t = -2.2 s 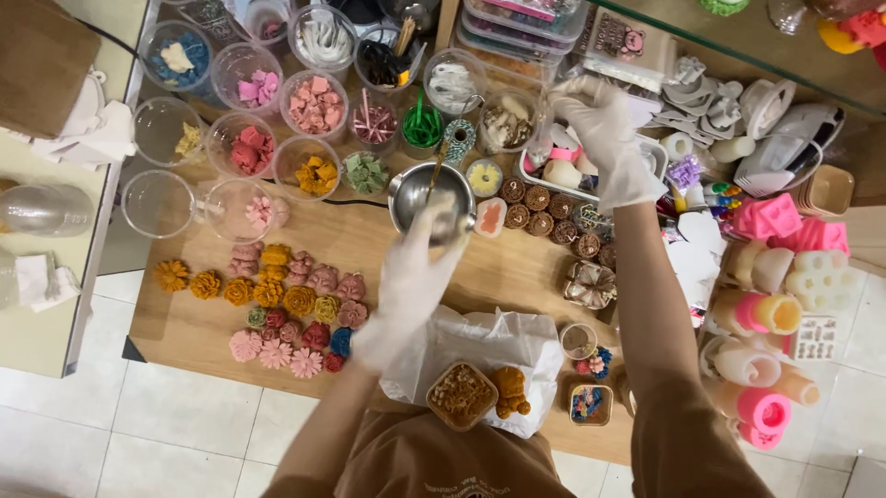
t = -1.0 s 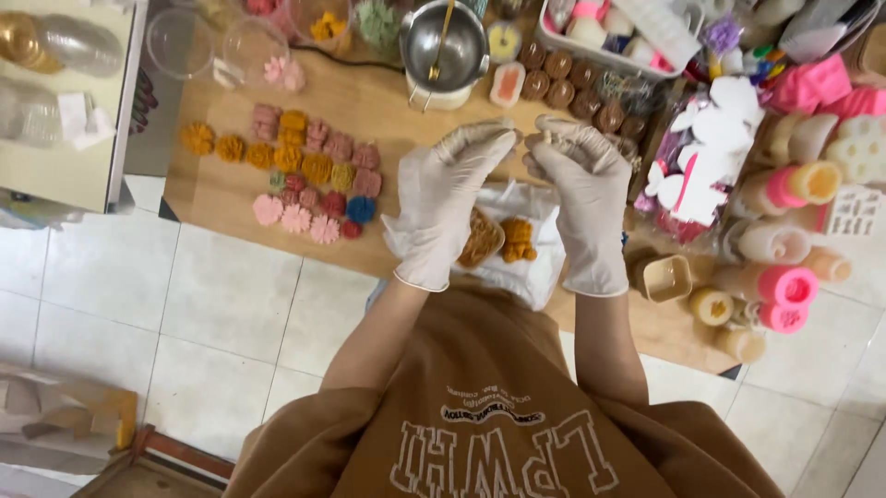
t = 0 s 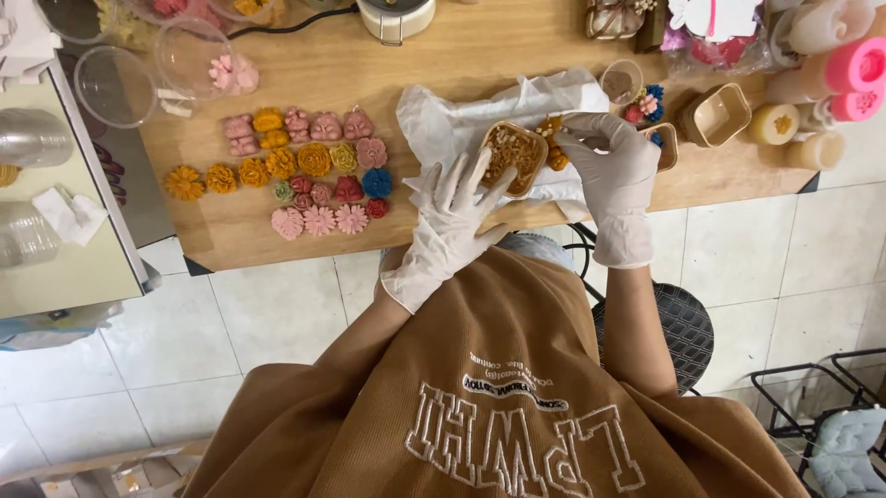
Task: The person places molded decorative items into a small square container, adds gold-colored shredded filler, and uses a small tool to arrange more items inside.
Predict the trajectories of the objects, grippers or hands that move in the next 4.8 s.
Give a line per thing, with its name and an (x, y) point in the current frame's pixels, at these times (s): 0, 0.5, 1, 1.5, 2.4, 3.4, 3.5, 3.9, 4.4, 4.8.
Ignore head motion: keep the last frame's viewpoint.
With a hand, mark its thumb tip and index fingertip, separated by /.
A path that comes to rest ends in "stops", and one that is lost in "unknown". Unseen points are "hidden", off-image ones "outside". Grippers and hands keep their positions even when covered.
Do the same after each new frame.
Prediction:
sprig of tiny white dried flowers: (551, 126) (551, 129) (547, 128) (536, 134) (512, 137) (512, 137) (512, 137) (512, 137) hidden hidden
right hand: (559, 135)/(570, 122) (555, 140)/(566, 128) (556, 138)/(567, 124) (541, 145)/(552, 131) (534, 152)/(556, 124) (513, 150)/(537, 120) (523, 153)/(546, 120) (524, 163)/(550, 140) (523, 160)/(539, 156) (546, 157)/(555, 130)

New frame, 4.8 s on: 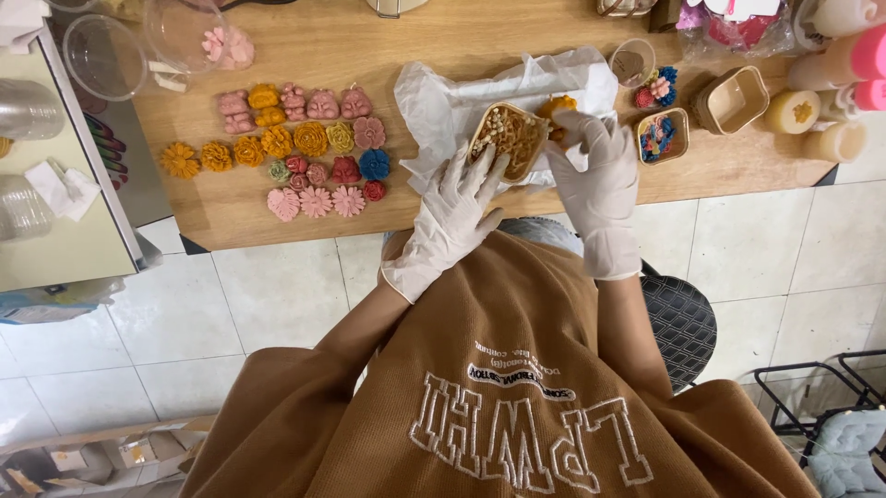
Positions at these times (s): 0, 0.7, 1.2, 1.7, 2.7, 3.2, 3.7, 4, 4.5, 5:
left hand: (500, 214)/(502, 156) (501, 211)/(503, 155) (500, 211)/(502, 154) (501, 213)/(503, 154) (493, 157)/(480, 120) (508, 178)/(502, 153) (512, 203)/(499, 159) (513, 215)/(498, 167) stops
right hand: (546, 147)/(556, 119) (529, 142)/(537, 121) (526, 140)/(536, 118) (538, 140)/(551, 114) (525, 141)/(528, 126) (533, 132)/(537, 123) (558, 125)/(556, 119) (544, 128)/(545, 129) (538, 129)/(540, 129) (530, 135)/(529, 136)

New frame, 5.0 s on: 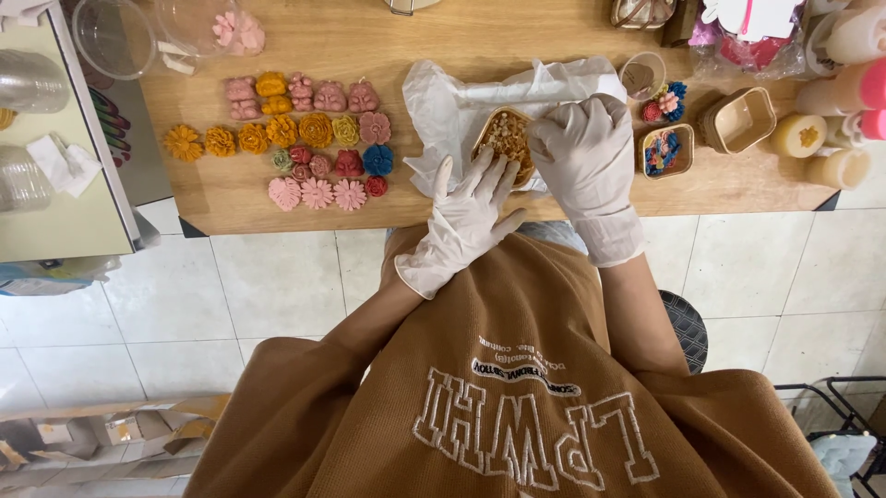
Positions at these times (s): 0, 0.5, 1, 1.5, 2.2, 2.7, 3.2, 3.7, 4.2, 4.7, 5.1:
small square container with golden filler: (507, 147) (507, 147) (507, 147) (507, 147) (515, 149) (517, 149) (511, 145) (516, 146) (507, 155) (488, 145) (478, 150)
left hand: (520, 212)/(509, 163) (519, 211)/(510, 161) (519, 208)/(511, 157) (490, 143)/(474, 120) (502, 146)/(500, 132) (509, 138)/(511, 125) (483, 140)/(482, 124) (491, 133)/(472, 107) (467, 139)/(469, 124) (455, 196)/(442, 175) (488, 156)/(430, 114)
right hand: (542, 136)/(542, 137) (534, 142)/(538, 131) (539, 143)/(545, 120) (553, 143)/(555, 130) (543, 149)/(549, 138) (546, 152)/(552, 142) (557, 153)/(558, 133) (560, 148)/(571, 124) (521, 206)/(538, 193) (508, 189)/(525, 166) (495, 148)/(484, 130)

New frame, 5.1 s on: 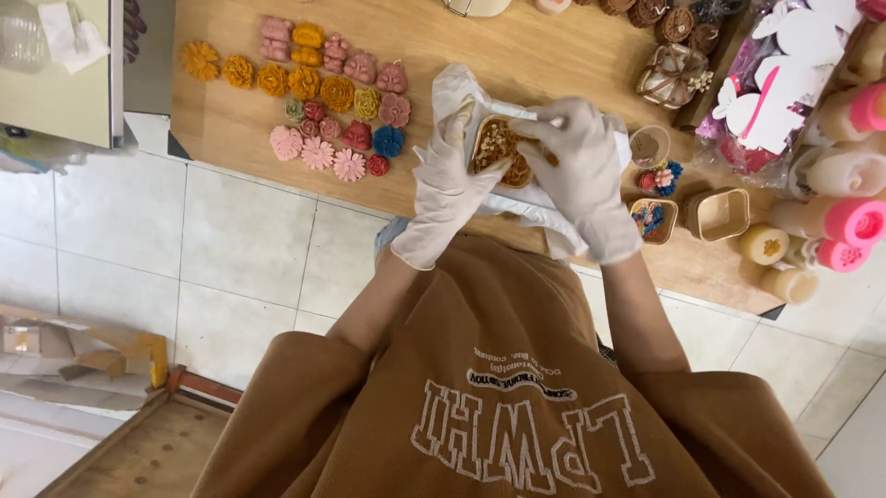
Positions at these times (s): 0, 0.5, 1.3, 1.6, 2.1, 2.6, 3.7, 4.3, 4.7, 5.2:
small square container with golden filler: (503, 149) (503, 147) (512, 150) (519, 159) stops
left hand: (508, 159)/(468, 100) (510, 160)/(488, 108) (517, 162)/(477, 109) (500, 146)/(473, 112) (508, 136)/(495, 115) (496, 128)/(476, 100) (461, 183)/(446, 152) outside outside outside
right hand: (521, 150)/(517, 129) (507, 150)/(506, 135) (516, 143)/(527, 113) (546, 142)/(560, 121) (534, 141)/(542, 127) (549, 135)/(558, 116) (590, 138)/(578, 131) outside outside outside

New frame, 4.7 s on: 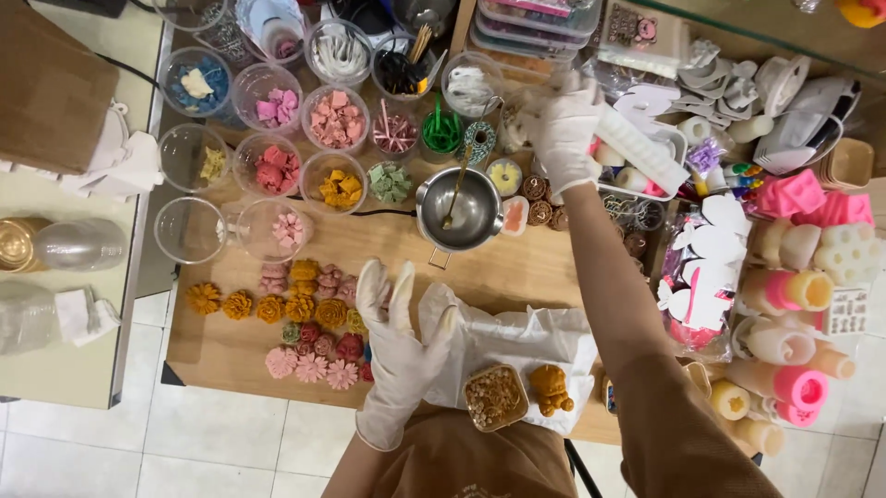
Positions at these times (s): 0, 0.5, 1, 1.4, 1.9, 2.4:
left hand: (453, 311)/(406, 267) (461, 312)/(419, 263) (452, 306)/(435, 272) (456, 306)/(419, 261) stops
right hand: (525, 110)/(554, 77) (524, 124)/(545, 125) (517, 114)/(517, 111) (541, 103)/(552, 95) (559, 93)/(563, 87) (501, 111)/(550, 71)

